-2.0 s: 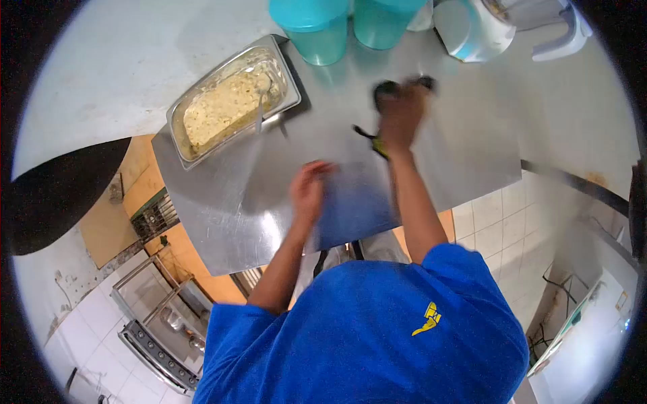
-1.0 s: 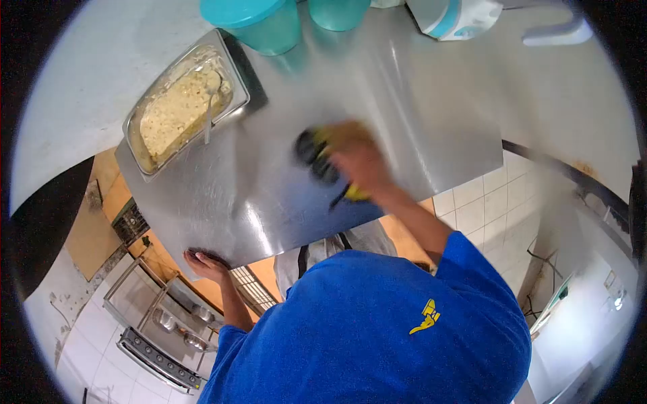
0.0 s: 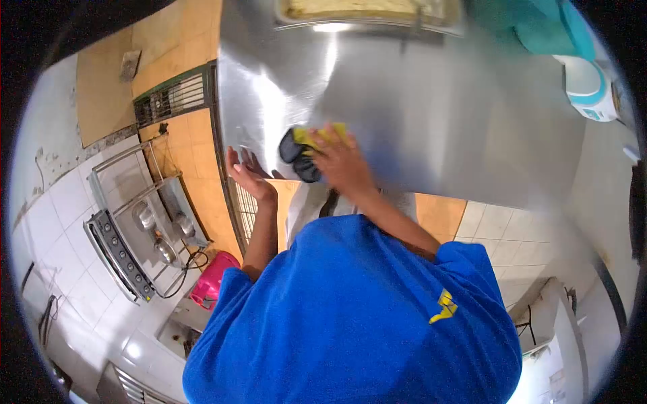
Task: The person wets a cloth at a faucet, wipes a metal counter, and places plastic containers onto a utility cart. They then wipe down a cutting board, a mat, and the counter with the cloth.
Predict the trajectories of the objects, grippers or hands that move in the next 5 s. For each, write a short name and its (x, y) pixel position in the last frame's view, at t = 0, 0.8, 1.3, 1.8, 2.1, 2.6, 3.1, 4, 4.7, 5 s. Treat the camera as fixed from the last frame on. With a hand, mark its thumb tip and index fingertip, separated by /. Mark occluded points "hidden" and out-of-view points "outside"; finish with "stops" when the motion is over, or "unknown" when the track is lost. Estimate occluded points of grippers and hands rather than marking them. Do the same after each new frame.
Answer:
yellow and black cloth: (309, 148) (298, 107) (254, 27) (265, 28) (281, 137) (275, 83) (406, 114) (518, 271) (535, 288) (547, 327)
left hand: (234, 167)/(229, 151) (214, 209)/(211, 202) (262, 27)/(249, 7) (270, 28)/(269, 9) (276, 142)/(277, 120) (282, 99)/(276, 83) (414, 105)/(401, 87) (524, 272)/(526, 263) (539, 289)/(540, 282) (549, 328)/(551, 324)
right hand: (318, 163)/(315, 148) (292, 119)/(299, 108) (355, 208)/(362, 192) (352, 239)/(353, 230) (350, 260)/(349, 256) (401, 266)/(399, 260) (438, 296)/(436, 292) (483, 318)/(482, 313) (467, 336)/(465, 333) (474, 340)/(472, 337)

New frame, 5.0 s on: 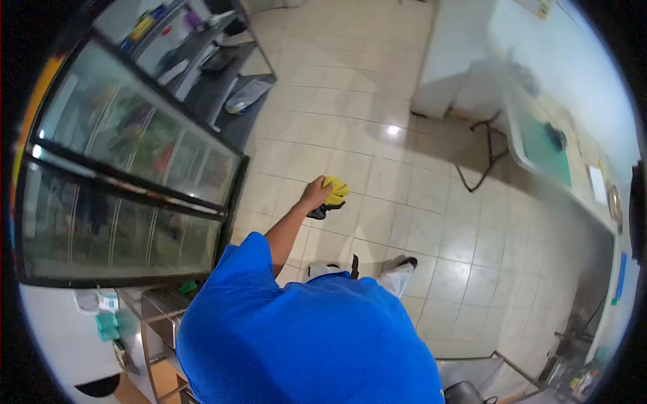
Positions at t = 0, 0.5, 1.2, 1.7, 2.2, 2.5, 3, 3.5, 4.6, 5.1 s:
yellow and black cloth: (331, 196) (415, 175) (503, 156) (538, 161) (541, 170) (535, 161) (519, 146) (513, 134) (576, 174) (578, 193)
black plastic bag: (555, 136) (555, 136) (555, 136) (557, 134) (572, 119) (553, 120) (551, 131) stops
left hand: (331, 185)/(327, 180) (343, 251)/(332, 254) (522, 136)/(520, 142) (546, 143)/(544, 149) (545, 153)/(542, 159) (543, 144)/(539, 149) (534, 129)/(536, 134) (530, 122)/(533, 127) (593, 171)/(592, 178) (595, 187)/(592, 189)
right hand: (401, 340)/(399, 338) (506, 278)/(502, 279) (555, 163)/(551, 162) (569, 129)/(569, 126) (581, 124)/(581, 121) (565, 132)/(565, 126) (564, 162)/(565, 156) (566, 194)/(566, 191) (599, 231)/(597, 231) (577, 275)/(577, 275)

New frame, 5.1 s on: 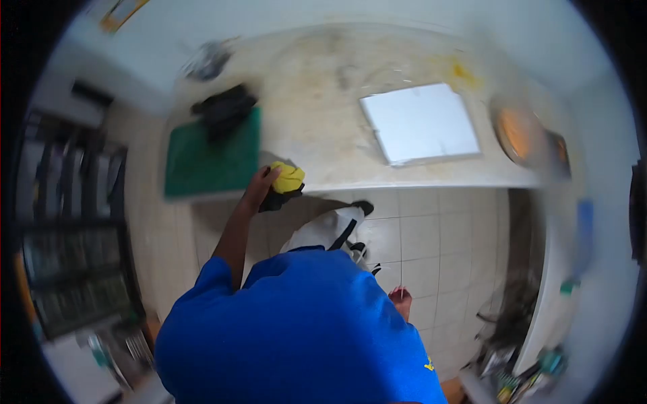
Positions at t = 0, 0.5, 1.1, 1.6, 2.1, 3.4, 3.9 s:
yellow and black cloth: (284, 183) (199, 150) (208, 157) stops
left hand: (280, 169)/(284, 172) (170, 162)/(169, 159) (134, 284)/(137, 279) (195, 349)/(199, 349) (141, 361)/(143, 360) (101, 364)/(100, 366) (103, 371)/(98, 367)
right hand: (406, 287)/(403, 288) (328, 208)/(325, 208) (205, 234)/(214, 239) (96, 255)/(99, 255) (122, 303)/(123, 301) (99, 361)/(92, 354) (103, 373)/(95, 360)

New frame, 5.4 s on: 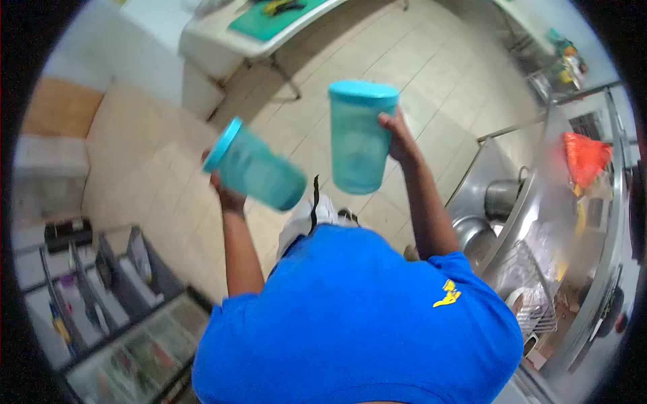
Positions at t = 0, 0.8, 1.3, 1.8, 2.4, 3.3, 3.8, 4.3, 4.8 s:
teal lidded plastic container: (255, 167) outside outside outside (555, 24) (578, 44) hidden (592, 58) (587, 55)
teal lidded plastic container: (361, 135) outside outside outside (586, 55) (583, 69) (593, 63) stops
left hand: (214, 162)/(219, 148) outside outside outside (559, 20)/(552, 13) (584, 46)/(578, 35) unknown
right hand: (378, 117)/(372, 92) outside outside (526, 0)/(531, 1) (586, 56)/(592, 62) (580, 68)/(585, 72) unknown

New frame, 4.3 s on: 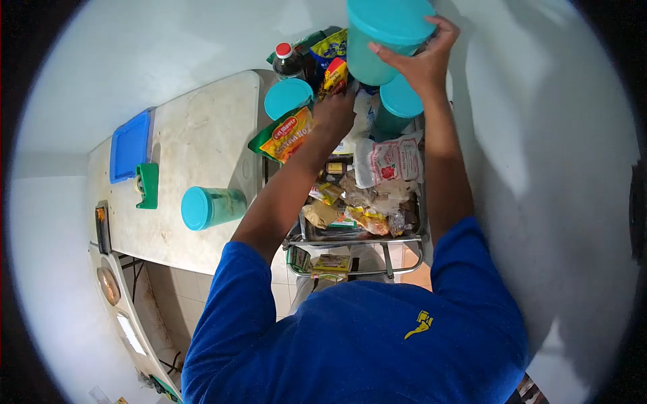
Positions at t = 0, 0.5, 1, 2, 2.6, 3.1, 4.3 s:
teal lidded plastic container: (387, 33) (350, 59) (366, 46) (352, 60) (360, 74) stops
teal lidded plastic container: (212, 207) (212, 207) (212, 207) (212, 207) (212, 207) (212, 207) (410, 217)
white and blue food bag: (362, 119) (349, 134) (359, 120) (354, 127) (353, 130) (307, 171) (337, 142)
left hand: (354, 117)/(348, 92) (359, 112)/(341, 76) (345, 118)/(344, 112) (332, 129)/(340, 127) (333, 130)/(340, 123) (292, 247)/(290, 236) (320, 158)/(323, 144)
right hand: (374, 48)/(425, 19) (345, 78)/(375, 40) (357, 53)/(388, 32) (344, 73)/(365, 63) (353, 91)/(365, 80) (292, 120)/(303, 117) (411, 265)/(473, 238)

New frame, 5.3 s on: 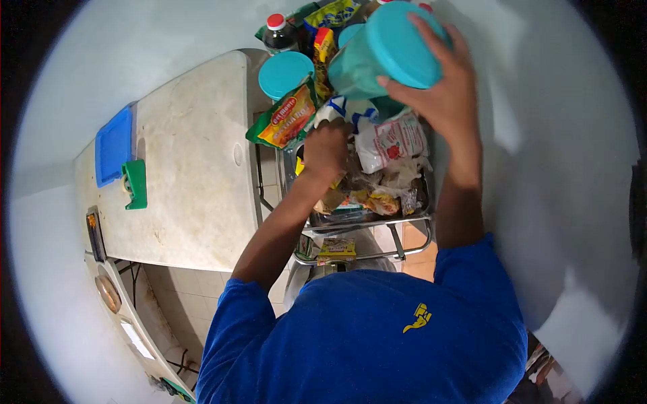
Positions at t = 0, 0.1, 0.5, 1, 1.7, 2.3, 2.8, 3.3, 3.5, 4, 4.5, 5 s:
teal lidded plastic container: (389, 54) (433, 64) (484, 115) (451, 111) (403, 103) (398, 91) stops
white plastic bag with red print: (390, 141) (390, 141) (404, 138) (383, 155) (379, 155) (381, 154) (394, 144) (388, 141) stops
left hand: (339, 140)/(348, 132) (339, 130)/(347, 121) (402, 129)/(406, 119) (408, 165)/(411, 161) (406, 175)/(412, 163) (407, 174)/(412, 161) (402, 156)/(407, 141) (249, 256)/(250, 249) (256, 288)/(256, 281) (264, 316)/(262, 310) (258, 317)/(258, 312) (273, 327)/(271, 323)
right hand: (389, 77)/(415, 19) (425, 93)/(466, 37) (482, 144)/(527, 107) (449, 137)/(485, 91) (395, 123)/(410, 88) (386, 108)/(403, 72) (416, 71)/(425, 54) (412, 177)/(412, 170) (362, 226)/(361, 220) (348, 236)/(352, 227) (336, 237)/(342, 225) (225, 276)/(220, 270)

